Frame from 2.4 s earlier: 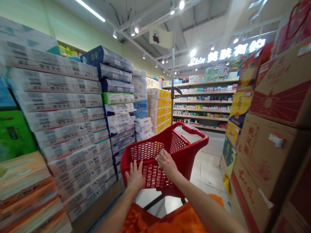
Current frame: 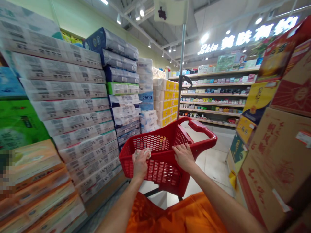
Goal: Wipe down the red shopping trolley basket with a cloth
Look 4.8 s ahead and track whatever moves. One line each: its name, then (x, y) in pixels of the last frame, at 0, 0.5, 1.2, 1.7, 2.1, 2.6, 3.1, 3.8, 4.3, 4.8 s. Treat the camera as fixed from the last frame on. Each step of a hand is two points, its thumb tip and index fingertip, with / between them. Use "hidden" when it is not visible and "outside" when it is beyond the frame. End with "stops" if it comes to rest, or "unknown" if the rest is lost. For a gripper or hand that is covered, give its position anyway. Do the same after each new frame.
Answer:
small white cloth: (143, 153) (146, 154) (132, 155) (139, 154) (159, 152) (157, 152) (149, 152) (141, 154) (142, 154) (160, 158)
left hand: (141, 159)/(148, 152) (143, 160)/(150, 152) (136, 160)/(141, 152) (141, 159)/(147, 151) (156, 157)/(162, 150) (154, 158)/(160, 150) (148, 158)/(154, 150) (143, 159)/(148, 151) (145, 158)/(150, 151) (157, 165)/(154, 149)
right hand: (176, 152)/(172, 148) (176, 154)/(173, 148) (178, 155)/(173, 148) (178, 156)/(173, 148) (178, 156)/(174, 147) (178, 156)/(174, 147) (178, 156)/(174, 147) (178, 156)/(174, 147) (178, 156)/(174, 147) (160, 157)/(160, 152)

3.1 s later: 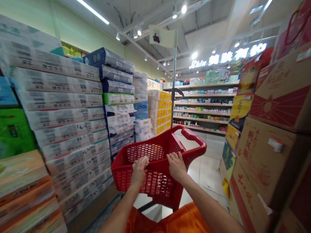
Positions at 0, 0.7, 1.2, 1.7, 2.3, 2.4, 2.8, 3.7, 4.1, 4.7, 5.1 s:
red shopping trolley: (157, 165) (158, 165) (158, 165) (156, 164) (157, 165) (156, 165) (156, 164) (160, 164) (164, 162) (166, 161) (168, 159)
small white cloth: (142, 161) (135, 163) (135, 163) (154, 166) (181, 153) (177, 155) (199, 143) (188, 147) (180, 150) (156, 163) (154, 164)
left hand: (142, 167)/(147, 159) (137, 168)/(142, 160) (138, 167)/(144, 160) (150, 174)/(147, 158) (148, 179)/(147, 161) (147, 179)/(147, 161) (149, 178)/(148, 161) (148, 179)/(145, 162) (145, 179)/(144, 163) (142, 182)/(140, 166) (137, 186)/(136, 169)
right hand: (170, 164)/(166, 155) (171, 163)/(167, 154) (171, 164)/(167, 155) (153, 165)/(153, 160) (183, 154)/(181, 148) (177, 157)/(175, 149) (200, 147)/(195, 141) (190, 152)/(184, 144) (183, 156)/(177, 148) (162, 166)/(156, 159) (158, 168)/(152, 162)

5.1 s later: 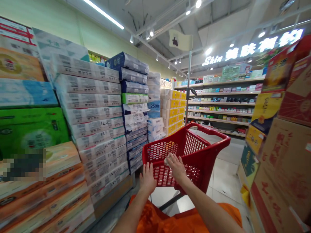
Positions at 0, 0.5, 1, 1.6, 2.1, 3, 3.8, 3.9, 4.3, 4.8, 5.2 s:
red shopping trolley: (182, 157) (184, 158) (184, 157) (187, 157) (183, 160) (175, 155) (178, 156) (179, 156) (178, 156) (179, 154) (178, 153)
small white cloth: (168, 161) (165, 162) (166, 163) (188, 163) (189, 169) (186, 169) (170, 171) (176, 172) (166, 170) (175, 170) (180, 170)
left hand: (152, 180)/(151, 164) (155, 181)/(155, 165) (154, 182)/(155, 167) (169, 179)/(169, 168) (183, 190)/(177, 172) (164, 184)/(164, 167) (162, 187)/(162, 168) (162, 188)/(163, 168) (161, 185)/(163, 167) (160, 184)/(163, 167) (164, 183)/(170, 169)
right hand: (172, 165)/(166, 159) (170, 167)/(164, 161) (171, 169)/(164, 162) (193, 168)/(186, 160) (194, 173)/(187, 167) (189, 173)/(184, 165) (174, 178)/(171, 168) (177, 177)/(175, 169) (172, 176)/(167, 168) (181, 176)/(175, 168) (189, 175)/(181, 167)

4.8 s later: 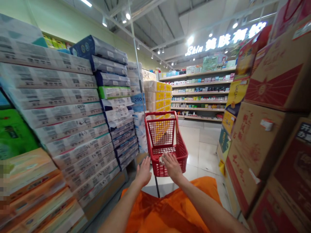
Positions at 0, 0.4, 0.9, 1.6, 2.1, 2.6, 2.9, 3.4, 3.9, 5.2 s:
small white cloth: (162, 159) (167, 159) (172, 156) (166, 159) (168, 158) (172, 159) (172, 154) (175, 150) (166, 156) (165, 156)
left hand: (149, 175)/(151, 159) (153, 173)/(157, 159) (151, 174)/(155, 159) (151, 172)/(156, 158) (152, 173)/(155, 158) (149, 178)/(154, 160) (151, 170)/(156, 154) (149, 170)/(154, 154) (154, 172)/(157, 155) (150, 170)/(153, 155)
right hand: (168, 164)/(162, 157) (175, 162)/(168, 155) (177, 161)/(171, 154) (172, 161)/(167, 155) (175, 160)/(169, 154) (177, 163)/(171, 157) (176, 156)/(171, 151) (178, 155)/(172, 149) (172, 159)/(167, 153) (171, 159)/(165, 154)

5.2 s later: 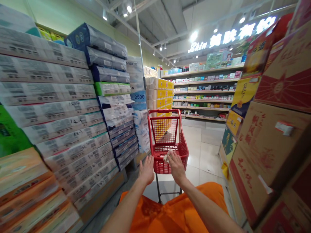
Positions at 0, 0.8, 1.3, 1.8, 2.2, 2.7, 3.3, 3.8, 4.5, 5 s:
small white cloth: (167, 158) (166, 165) (177, 177) (182, 172) (183, 175) (163, 173) (157, 165) (175, 176) (184, 161) (175, 158)
left hand: (150, 173)/(153, 157) (150, 186)/(156, 168) (160, 182)/(166, 166) (164, 182)/(171, 167) unknown
right hand: (172, 162)/(166, 156) (169, 176)/(164, 172) (178, 178)/(173, 173) (188, 177)/(180, 171) (186, 177)/(179, 172) (165, 180)/(160, 174) (159, 177)/(154, 172) (174, 179)/(170, 174) (187, 172)/(181, 165) (175, 159)/(171, 154)

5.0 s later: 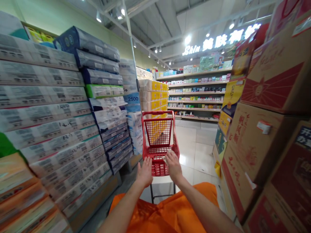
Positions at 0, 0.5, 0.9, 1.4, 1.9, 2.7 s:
small white cloth: (166, 158) (157, 161) (168, 157) (173, 155) (172, 155) (162, 156)
left hand: (148, 174)/(151, 158) (146, 175)/(149, 160) (146, 175)/(150, 160) (147, 175)/(150, 160) (148, 176)/(151, 160) (160, 165)/(161, 154)
right hand: (167, 159)/(163, 154) (163, 162)/(158, 156) (171, 161)/(166, 154) (178, 159)/(172, 152) (175, 159)/(170, 152) (163, 160)/(163, 148)

